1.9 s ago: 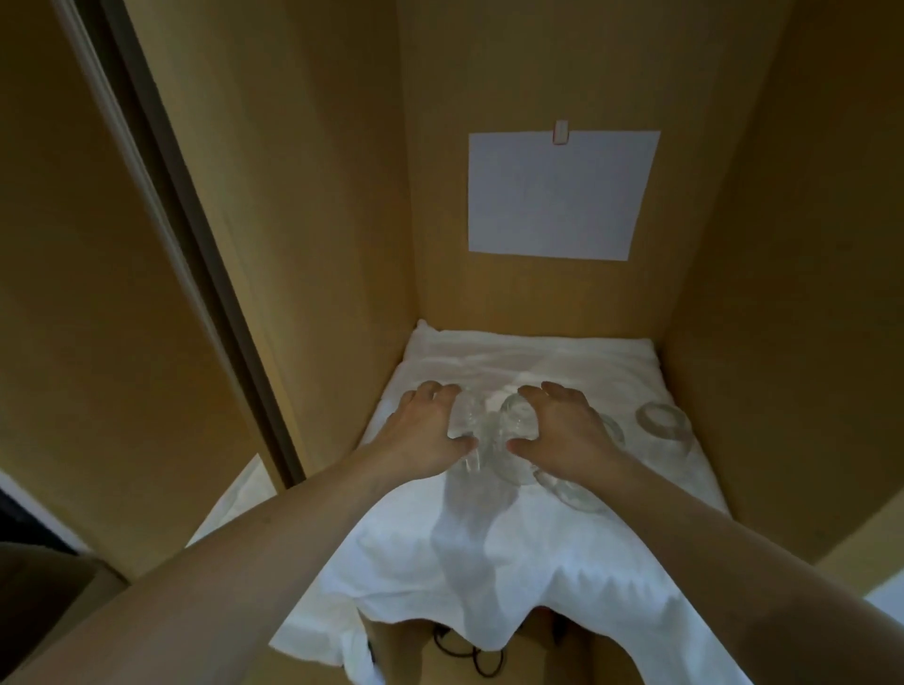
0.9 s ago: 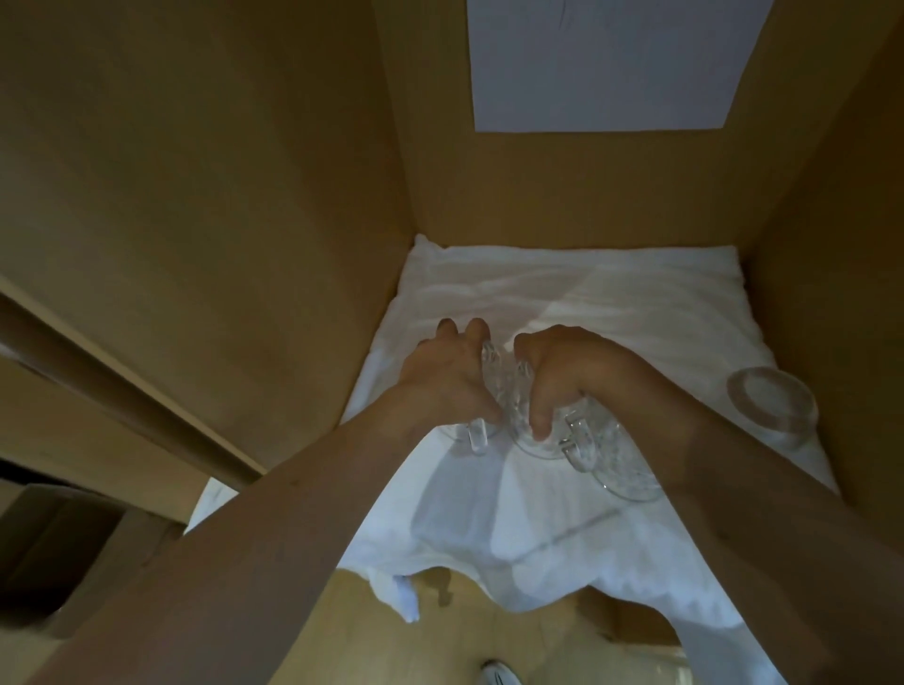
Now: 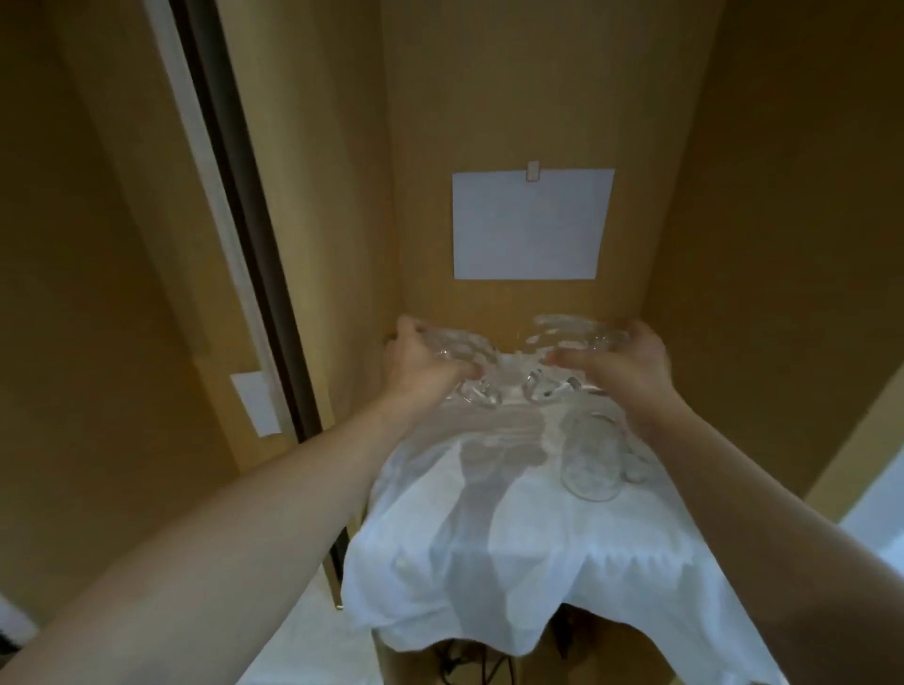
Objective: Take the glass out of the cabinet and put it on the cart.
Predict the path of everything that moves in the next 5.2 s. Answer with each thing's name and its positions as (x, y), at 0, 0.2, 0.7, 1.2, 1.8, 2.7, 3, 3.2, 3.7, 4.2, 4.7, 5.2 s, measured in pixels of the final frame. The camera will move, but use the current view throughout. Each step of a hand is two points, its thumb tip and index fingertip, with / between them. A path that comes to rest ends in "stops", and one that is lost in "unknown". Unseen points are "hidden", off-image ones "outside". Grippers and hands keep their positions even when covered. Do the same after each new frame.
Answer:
dimpled glass mug with handle: (458, 364) (474, 360) (724, 373) outside hidden hidden hidden hidden hidden hidden hidden hidden
dimpled glass mug with handle: (571, 356) (629, 352) outside outside hidden hidden hidden hidden hidden hidden hidden hidden
left hand: (492, 368)/(433, 326) (492, 343)/(440, 332) (718, 321)/(693, 341) outside unknown
right hand: (543, 349)/(594, 322) (642, 331)/(657, 334) outside unknown

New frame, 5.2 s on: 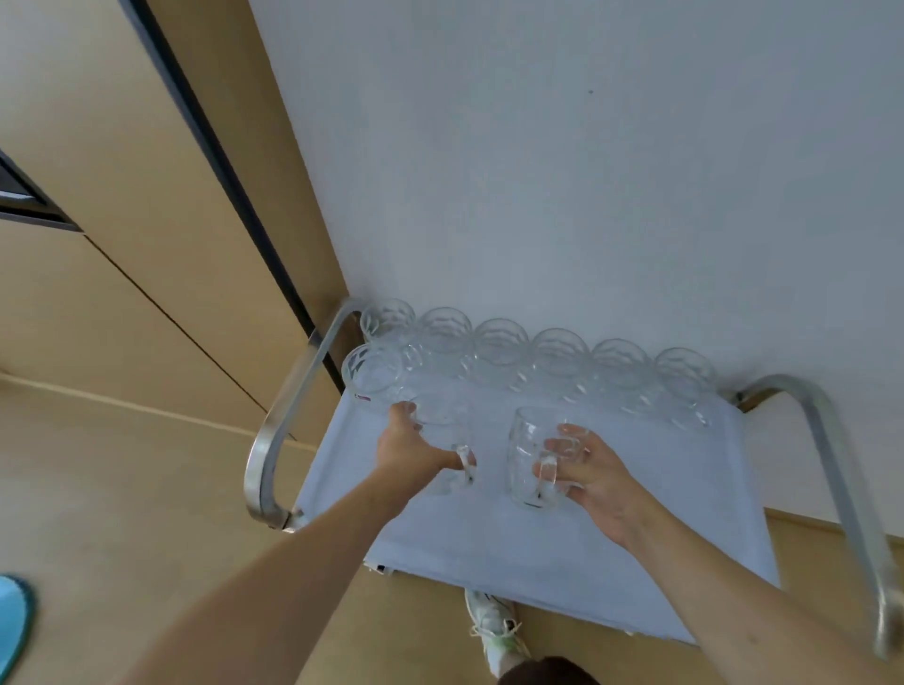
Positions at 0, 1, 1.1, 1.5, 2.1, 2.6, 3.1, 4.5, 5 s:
dimpled glass mug with handle: (439, 441) (466, 424) (463, 427) (467, 419) (453, 387) (452, 385) (434, 406) hidden hidden
dimpled glass mug with handle: (545, 456) (536, 441) (540, 446) (536, 440) (511, 402) (509, 400) (503, 420) hidden hidden
left hand: (479, 463)/(419, 408) (466, 455)/(437, 399) (462, 459)/(431, 395) (484, 446)/(457, 374) (475, 409)/(441, 353) (466, 407)/(435, 348) (433, 347)/(403, 296) unknown
right hand: (533, 475)/(551, 429) (532, 492)/(543, 415) (535, 491)/(550, 418) (513, 478)/(555, 414) (500, 436)/(523, 386) (500, 436)/(529, 386) (502, 418)/(550, 341) unknown

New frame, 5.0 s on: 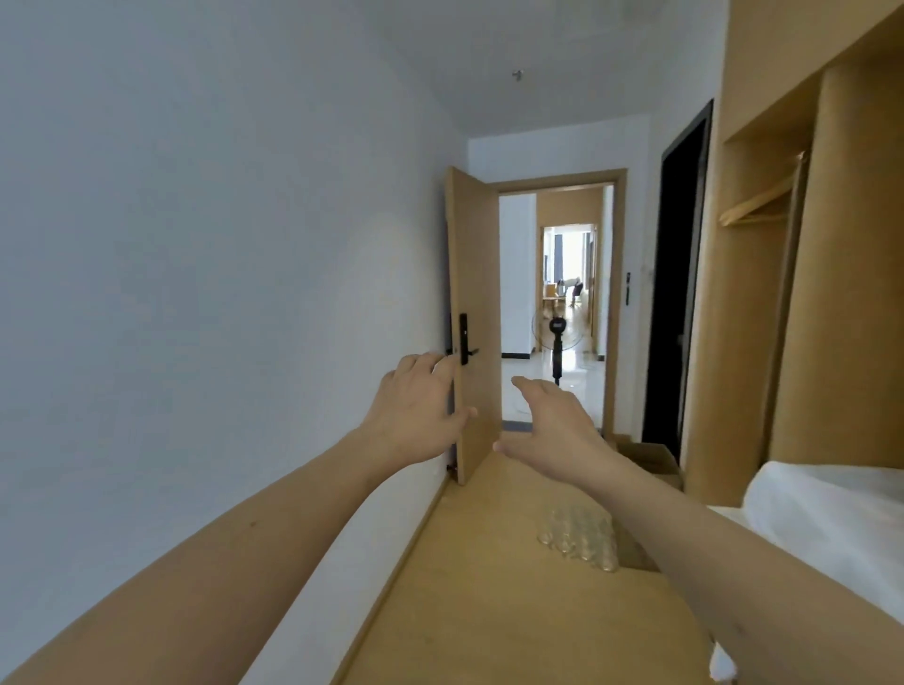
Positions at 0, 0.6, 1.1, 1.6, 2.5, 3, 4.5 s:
dimpled glass mug with handle: hidden outside outside outside outside outside (861, 505)
left hand: (473, 402)/(455, 351) (549, 396)/(545, 365) (652, 410)/(648, 380) (729, 399)/(729, 374) (789, 443)/(816, 428) outside (827, 501)/(873, 490)
right hand: (495, 443)/(512, 378) (578, 418)/(608, 373) (672, 426)/(709, 395) (739, 420)/(781, 396) (793, 472)/(863, 469) outside (899, 542)/outside

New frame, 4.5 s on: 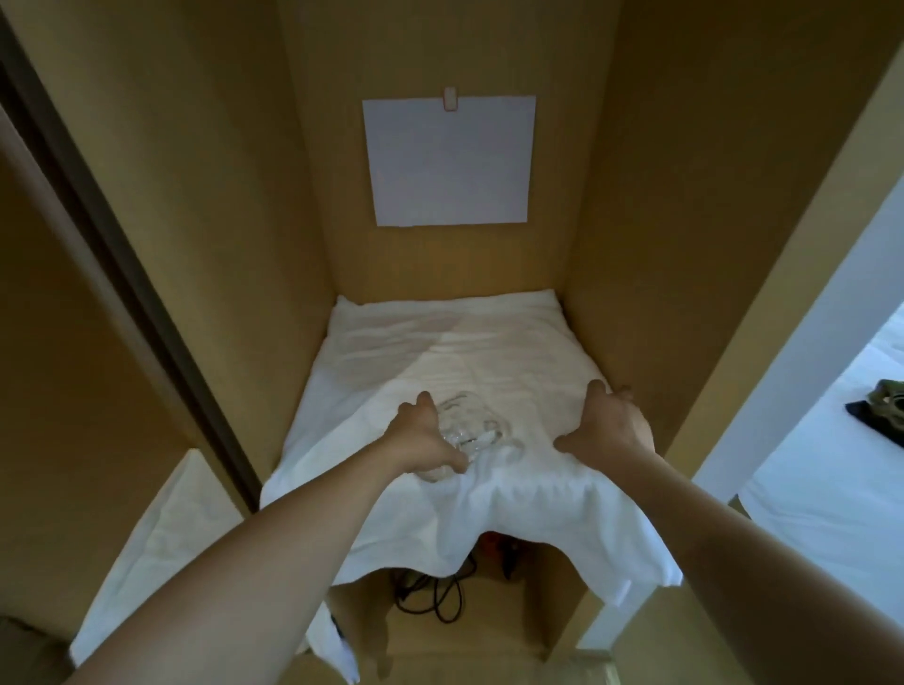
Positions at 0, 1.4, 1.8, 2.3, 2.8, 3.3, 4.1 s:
dimpled glass mug with handle: (465, 434) (861, 368) outside outside outside hidden hidden
tall smooth glass tumbler: (619, 417) outside outside hidden hidden hidden hidden
left hand: (470, 468)/(434, 406) outside outside outside unknown
right hand: (563, 441)/(596, 406) outside outside unknown

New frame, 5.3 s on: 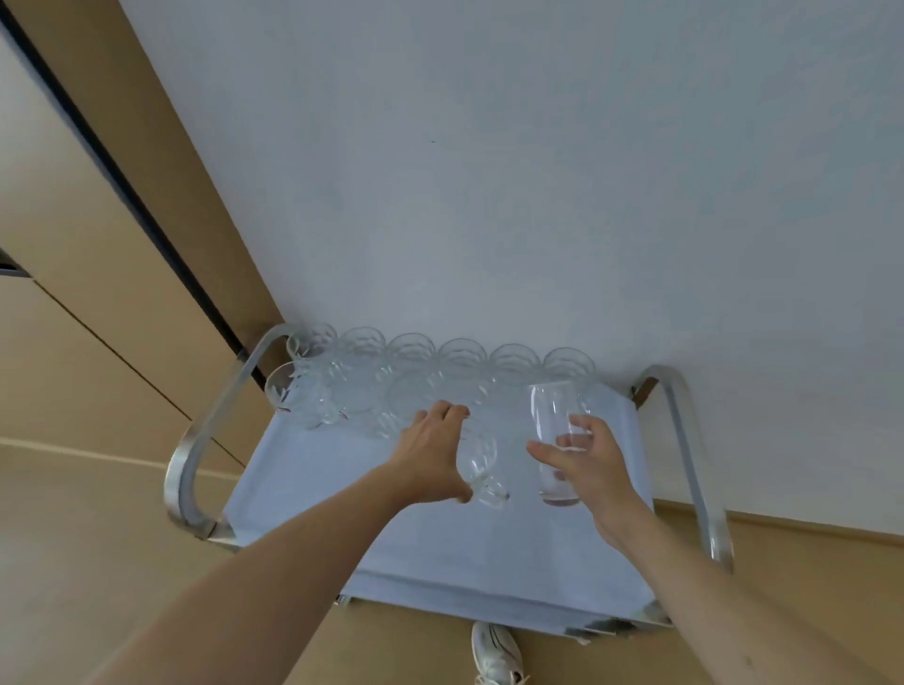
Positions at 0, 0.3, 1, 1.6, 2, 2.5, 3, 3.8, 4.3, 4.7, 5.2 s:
dimpled glass mug with handle: (473, 459) (483, 430) (473, 418) stops
tall smooth glass tumbler: (558, 441) (563, 398) (546, 367) (506, 385) (406, 446) (320, 534) outside (380, 577) (385, 534) (375, 489) (364, 467)
left hand: (471, 496)/(466, 409) (481, 456)/(488, 382) (474, 441)/(479, 378) (461, 416)/(450, 360) (370, 434)/(358, 380) (305, 506)/(289, 454) (297, 630)/(277, 585) (360, 552)/(352, 523) (367, 518)/(360, 502) stops
right hand: (528, 444)/(563, 416) (533, 410)/(564, 388) (519, 383)/(545, 367) (483, 396)/(524, 377) (396, 453)/(448, 424) (327, 534)/(381, 489) outside/(362, 615) (372, 563)/(405, 535) (380, 528)/(406, 499) (365, 487)/(394, 455) (359, 467)/(387, 442)

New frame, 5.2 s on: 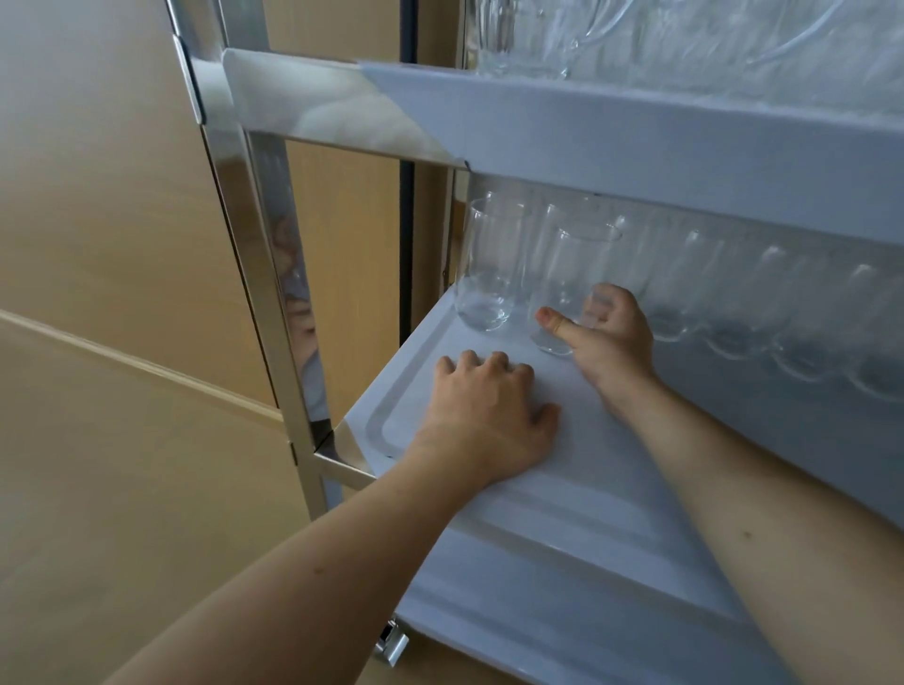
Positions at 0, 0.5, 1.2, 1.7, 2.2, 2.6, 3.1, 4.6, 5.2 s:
tall smooth glass tumbler: (575, 280) (564, 266) (563, 304) hidden hidden hidden hidden hidden hidden
left hand: (551, 401)/(512, 395) (548, 400)/(513, 392) (558, 400)/(525, 386) (613, 277)/(523, 242) unknown
right hand: (535, 310)/(590, 285) (517, 317)/(575, 287) (620, 425)/(659, 386) (751, 445)/(769, 328) unknown

